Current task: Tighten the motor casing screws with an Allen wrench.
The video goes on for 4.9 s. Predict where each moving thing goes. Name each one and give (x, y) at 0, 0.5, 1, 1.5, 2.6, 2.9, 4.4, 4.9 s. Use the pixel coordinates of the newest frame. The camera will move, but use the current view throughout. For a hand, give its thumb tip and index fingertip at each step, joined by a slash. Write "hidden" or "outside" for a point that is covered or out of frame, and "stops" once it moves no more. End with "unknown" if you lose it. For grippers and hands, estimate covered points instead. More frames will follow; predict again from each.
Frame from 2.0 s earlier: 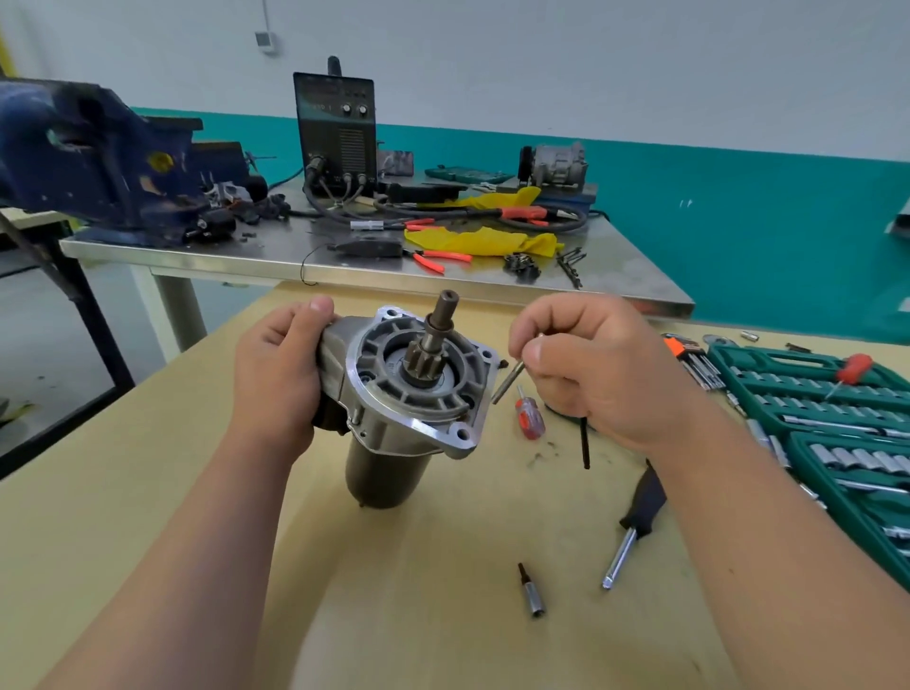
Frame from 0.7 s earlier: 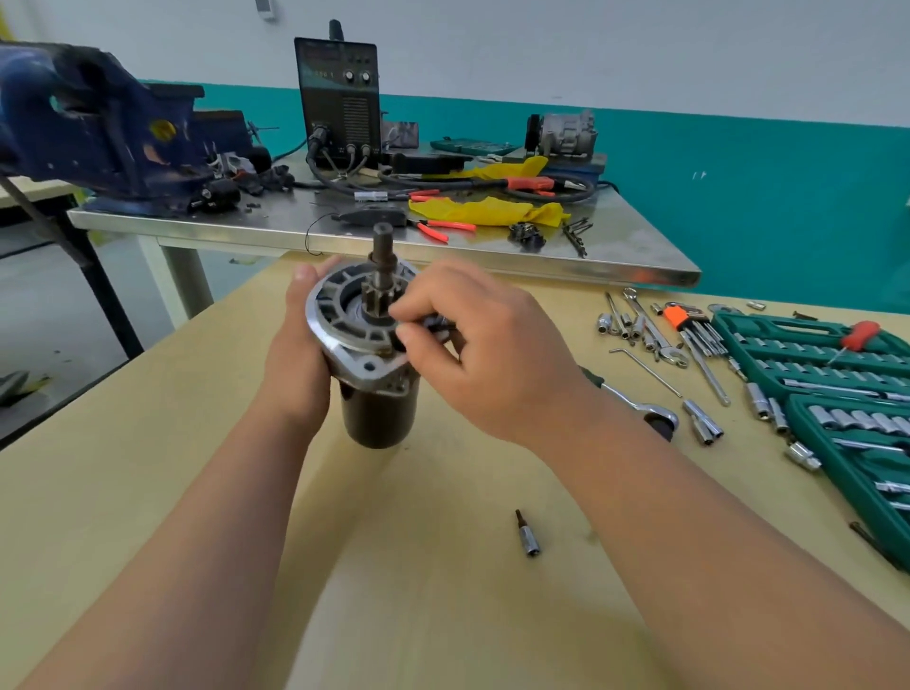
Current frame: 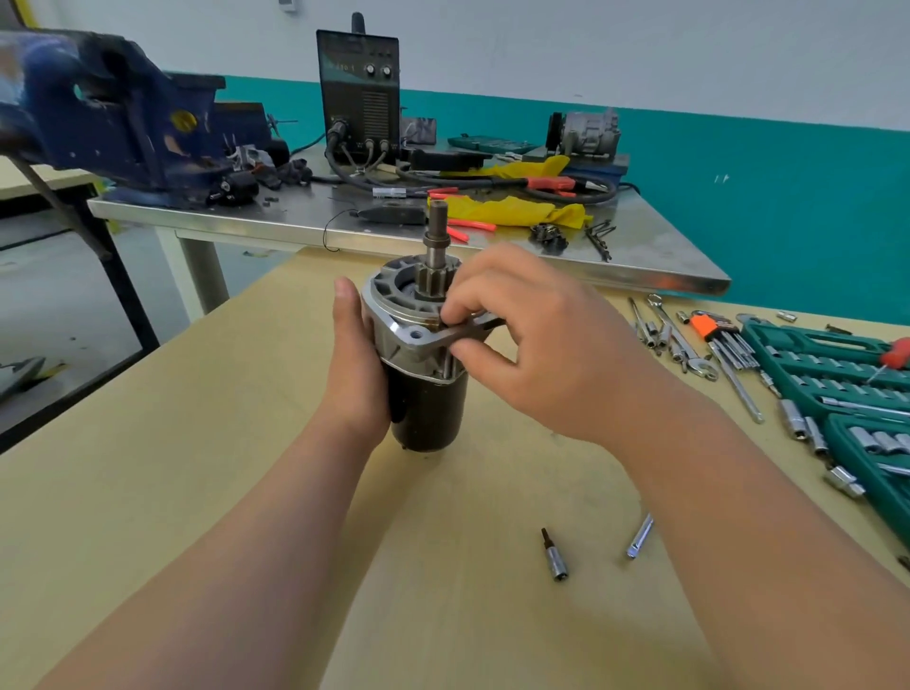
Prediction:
starter motor: (422, 349) (433, 347) (442, 346) (437, 350) (444, 353) stops
black Allen wrench: hidden (510, 331) (500, 264) (478, 248) (488, 219) (490, 224) (591, 200) (553, 247)
left hand: (351, 275)/(441, 278) (482, 363)/(431, 274) (483, 364)/(428, 271) (484, 364)/(424, 272) (492, 348)/(435, 278) (496, 367)/(424, 284) (488, 369)/(425, 277) (489, 371)/(430, 275)
right hand: (454, 335)/(444, 315) (475, 338)/(462, 318) (497, 131)/(477, 81) (459, 132)/(430, 150) (468, 247)/(452, 223) (439, 252)/(481, 260) (574, 213)/(533, 164) (494, 277)/(483, 293)

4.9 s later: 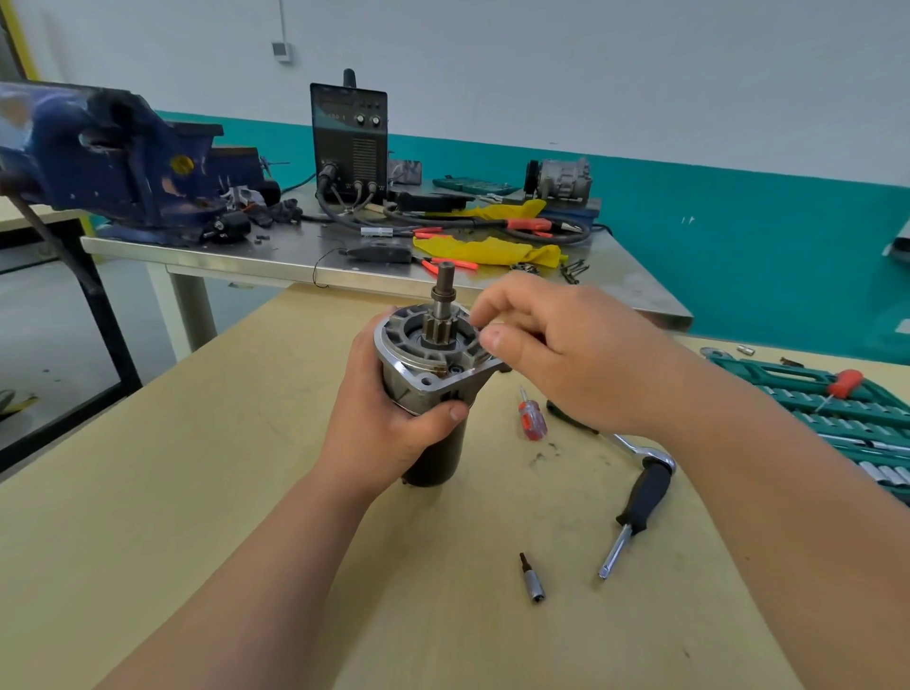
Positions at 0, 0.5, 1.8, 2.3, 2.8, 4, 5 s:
starter motor: (431, 384) (428, 386) (434, 391) (436, 389) (436, 388) (440, 394) (462, 392)
black Allen wrench: (522, 298) (497, 330) hidden hidden (534, 407) (390, 340) (568, 279)
left hand: (470, 405)/(416, 317) (465, 402)/(418, 319) (478, 409)/(419, 314) (488, 406)/(416, 317) (485, 399)/(416, 315) (486, 409)/(418, 324) (495, 411)/(430, 318)
right hand: (472, 324)/(463, 337) (461, 335)/(447, 350) (467, 344)/(461, 361) (471, 335)/(494, 361) (500, 355)/(444, 346) (441, 343)/(454, 333) (581, 278)/(552, 278)

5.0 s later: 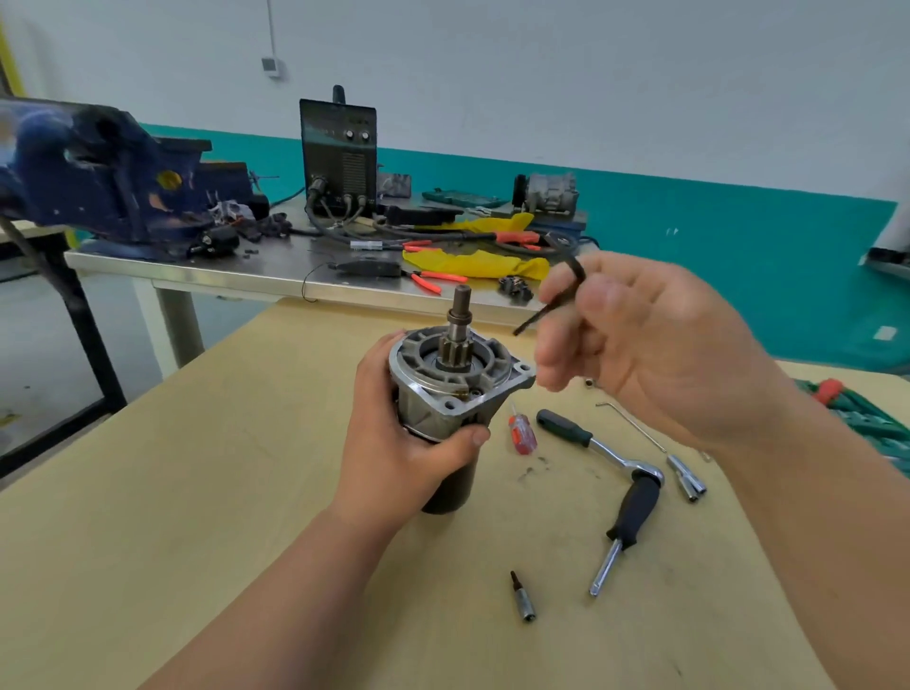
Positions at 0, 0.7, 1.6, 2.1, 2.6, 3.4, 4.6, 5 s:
black Allen wrench: (552, 303) (499, 310) (485, 313) (480, 324) (485, 320) (522, 263) (496, 331) (498, 346)
left hand: (484, 429)/(419, 336) (486, 429)/(417, 339) (489, 430)/(421, 339) (484, 432)/(423, 341) (487, 431)/(421, 336) (507, 403)/(433, 340) (485, 399)/(436, 342) (481, 403)/(436, 346)
right hand: (564, 302)/(537, 302) (512, 236)/(501, 279) (463, 239)/(422, 259) (459, 238)/(457, 256) (474, 237)/(491, 252) (477, 225)/(516, 250) (510, 240)/(461, 249) (506, 253)/(448, 259)

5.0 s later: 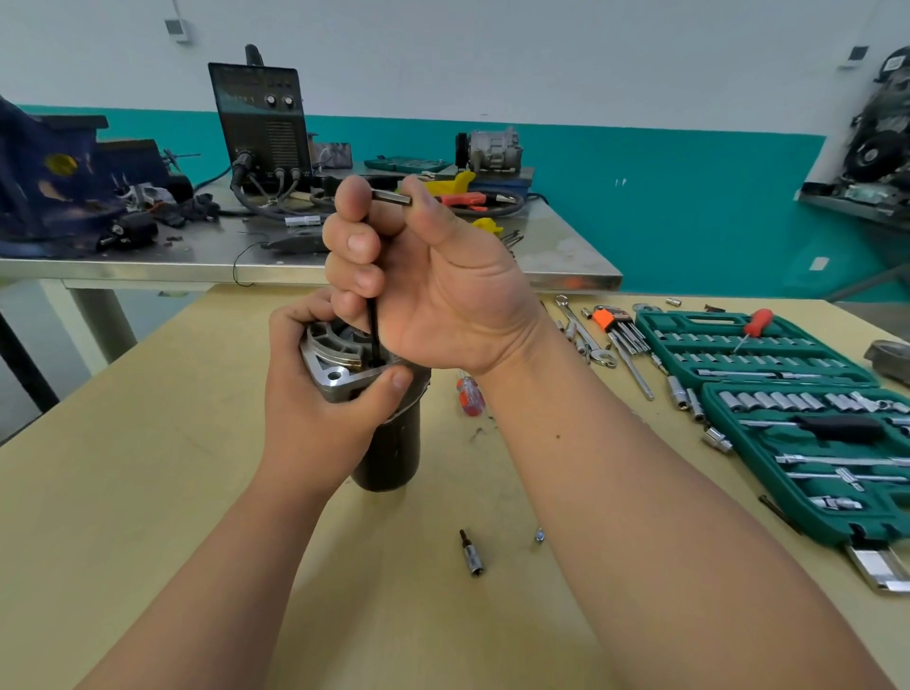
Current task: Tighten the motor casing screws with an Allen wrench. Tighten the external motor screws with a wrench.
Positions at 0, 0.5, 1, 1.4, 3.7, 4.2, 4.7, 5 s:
starter motor: (370, 387) (455, 418) (497, 438) (500, 465) hidden (435, 481) (361, 430) (362, 417)
black Allen wrench: (373, 299) (559, 299) (656, 443) (672, 456) (661, 507) stops
small dark screw: hidden hidden hidden hidden (569, 386) (542, 385) (485, 371) (457, 364)
left hand: (399, 367)/(346, 313) (471, 378)/(422, 337) (518, 414)/(457, 359) (503, 432)/(455, 371) unknown
right hand: (382, 198)/(325, 211) (636, 155)/(579, 155) (703, 431)/(692, 401) (727, 520)/(726, 482) (565, 371)/(549, 370) (543, 384)/(528, 364) (444, 346)/(448, 364) (453, 338)/(454, 367)

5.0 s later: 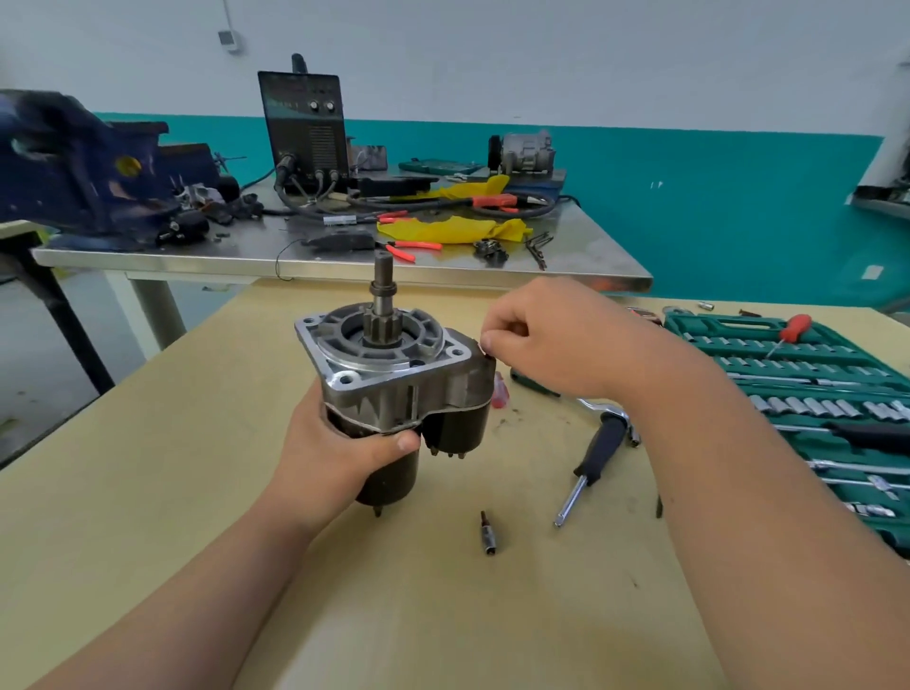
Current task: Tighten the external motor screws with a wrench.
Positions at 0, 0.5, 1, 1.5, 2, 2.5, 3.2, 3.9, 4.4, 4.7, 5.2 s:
starter motor: (394, 398) (374, 395) (373, 395) (373, 395) (375, 394) (386, 395) (405, 414) (431, 415) (448, 446) (437, 433) (423, 404)
small bit socket: (488, 534) (482, 535) (522, 306) (472, 318) (472, 324) (484, 323) (509, 383) (510, 386) (519, 402) (525, 413) (514, 416)
small dark screw: (483, 353) (470, 345) (469, 345) (467, 346) (469, 350) (480, 355) (500, 396) hidden hidden hidden hidden
left hand: (418, 441)/(391, 366) (397, 433)/(386, 373) (393, 443)/(380, 377) (399, 438)/(382, 375) (402, 434)/(385, 379) (405, 440)/(389, 375) (402, 444)/(407, 387) (437, 402)/(430, 385) (456, 390)/(451, 393) (455, 372)/(440, 412) (448, 329)/(457, 317)
right hand: (480, 328)/(480, 355) (490, 512)/(473, 511) (513, 332)/(495, 294) (466, 295)/(448, 280) (458, 306)/(444, 302) (448, 315)/(463, 325) (490, 350)/(506, 380) (492, 374)/(485, 373) (534, 407)/(509, 428) (504, 417)/(507, 403) (445, 436)/(458, 371)

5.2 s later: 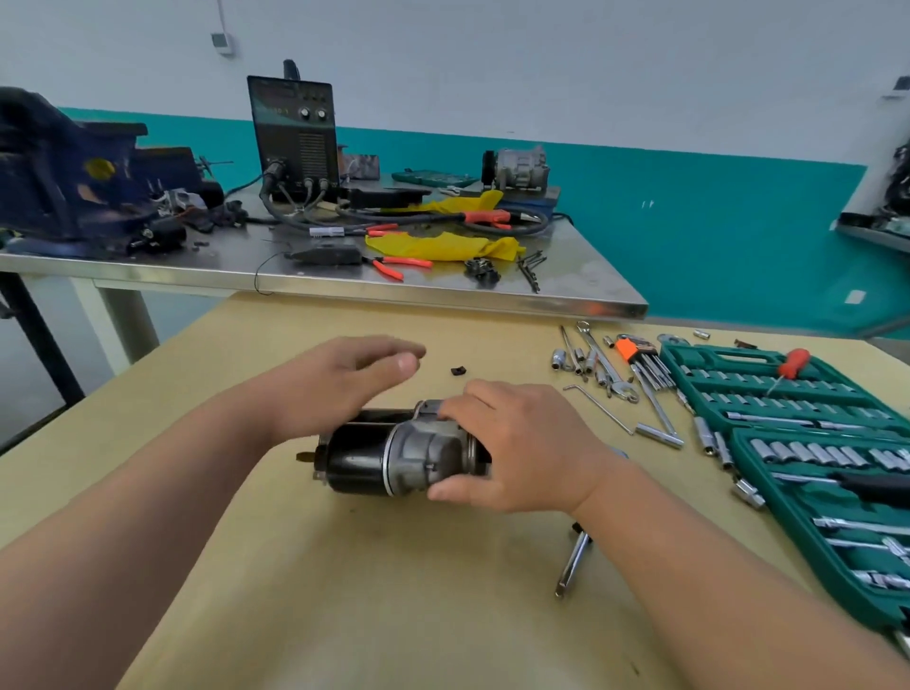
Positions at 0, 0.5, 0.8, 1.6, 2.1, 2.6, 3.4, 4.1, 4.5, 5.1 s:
starter motor: (402, 452) (429, 437) (428, 439) (425, 443) (425, 444) (424, 441) (427, 449) (435, 447) stops
small bit socket: (503, 470) (490, 473) (484, 472) (470, 468) (471, 480) (469, 473) (465, 373) (465, 375) (473, 378) (473, 383)
left hand: (432, 372)/(444, 354) (452, 478)/(437, 418) (451, 477)/(436, 422) (448, 470)/(434, 422) (448, 470)/(433, 421) (454, 476)/(430, 430) (469, 383)/(460, 382) (483, 401)/(468, 379) (485, 381)/(468, 376) (493, 406)/(473, 378)
right hand: (426, 490)/(442, 414) (470, 471)/(460, 468) (459, 482)/(460, 475) (468, 477)/(468, 457) (472, 489)/(471, 481) (464, 475)/(467, 472) (461, 340)/(488, 385) (471, 368)/(472, 378) (474, 351)/(493, 401) (471, 359)/(497, 406)

